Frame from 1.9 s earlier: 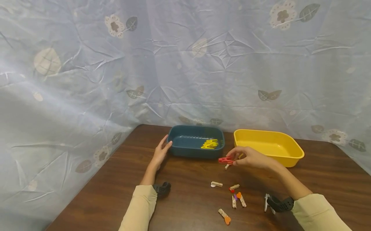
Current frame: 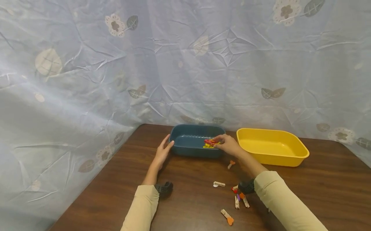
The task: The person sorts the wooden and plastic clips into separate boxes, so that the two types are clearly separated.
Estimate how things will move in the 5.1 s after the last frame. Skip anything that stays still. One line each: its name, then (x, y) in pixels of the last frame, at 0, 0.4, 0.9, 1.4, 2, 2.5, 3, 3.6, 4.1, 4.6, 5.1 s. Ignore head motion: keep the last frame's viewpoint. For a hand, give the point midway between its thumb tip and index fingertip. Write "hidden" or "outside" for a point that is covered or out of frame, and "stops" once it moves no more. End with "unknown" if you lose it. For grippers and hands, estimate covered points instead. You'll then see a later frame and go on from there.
pale grey plastic clip: (272, 204) (272, 204) (272, 204) (272, 204) (272, 204) (272, 204) (272, 204) (270, 203) (269, 201) (267, 195) (257, 180)
right hand: (213, 143) (212, 142) (213, 143) (213, 143) (216, 140) (239, 152) (264, 190) (267, 201) (267, 199) (267, 194) (256, 180)

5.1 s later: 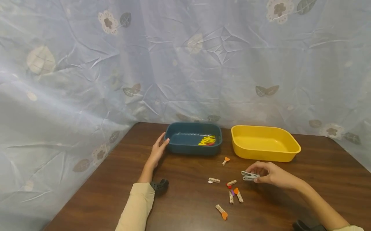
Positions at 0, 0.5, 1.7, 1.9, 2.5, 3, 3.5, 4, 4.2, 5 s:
pale grey plastic clip: (250, 176) (239, 164) (220, 143) (217, 139) (212, 135) (211, 137) (210, 137) (211, 143) stops
right hand: (249, 176) (238, 164) (219, 144) (217, 140) (212, 136) (210, 137) (211, 137) (210, 136) (211, 134) (271, 138)

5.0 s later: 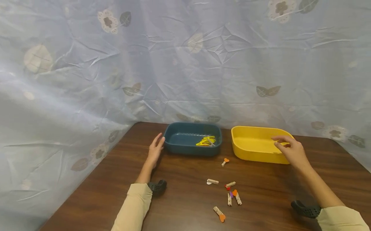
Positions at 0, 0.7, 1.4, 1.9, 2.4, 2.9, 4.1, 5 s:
wooden clip with white heart: (213, 182) (213, 182) (212, 182) (215, 175) (227, 158) (236, 141) (248, 145) hidden
left hand: (162, 135) (201, 157) (210, 181) (214, 174) (225, 157) (234, 141) (246, 144) (246, 141)
right hand: (272, 140) (294, 148) stops

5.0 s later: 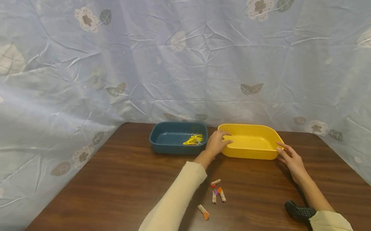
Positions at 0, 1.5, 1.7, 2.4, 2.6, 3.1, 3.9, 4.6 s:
wooden clip with orange heart: hidden (211, 160) (213, 160) (213, 163) (215, 163) (219, 160) (225, 146) (227, 137)
left hand: (231, 138) (212, 161) (212, 161) (212, 163) (213, 163) (217, 160) (224, 146) (227, 136)

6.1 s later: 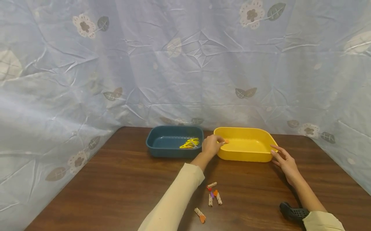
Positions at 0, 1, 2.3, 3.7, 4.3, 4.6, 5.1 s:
wooden clip with red heart: (212, 185) (212, 185) (212, 185) (212, 186) (213, 181) (214, 178) (216, 172)
left hand: (223, 142) (223, 141) (223, 140) (210, 185) (209, 180) (210, 177) (214, 171)

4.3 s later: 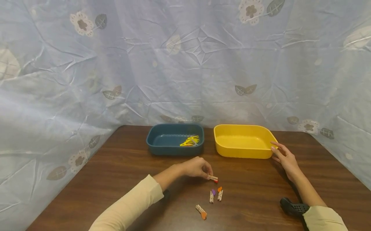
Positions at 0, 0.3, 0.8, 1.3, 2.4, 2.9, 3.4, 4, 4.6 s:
wooden clip with red heart: (213, 178) (215, 175) (217, 169) (221, 159) (224, 139) (226, 140) (226, 140) (224, 146) hidden
left hand: (210, 177) (211, 174) (214, 168) (218, 158) (222, 139) (223, 139) (223, 139) (223, 139) (225, 146)

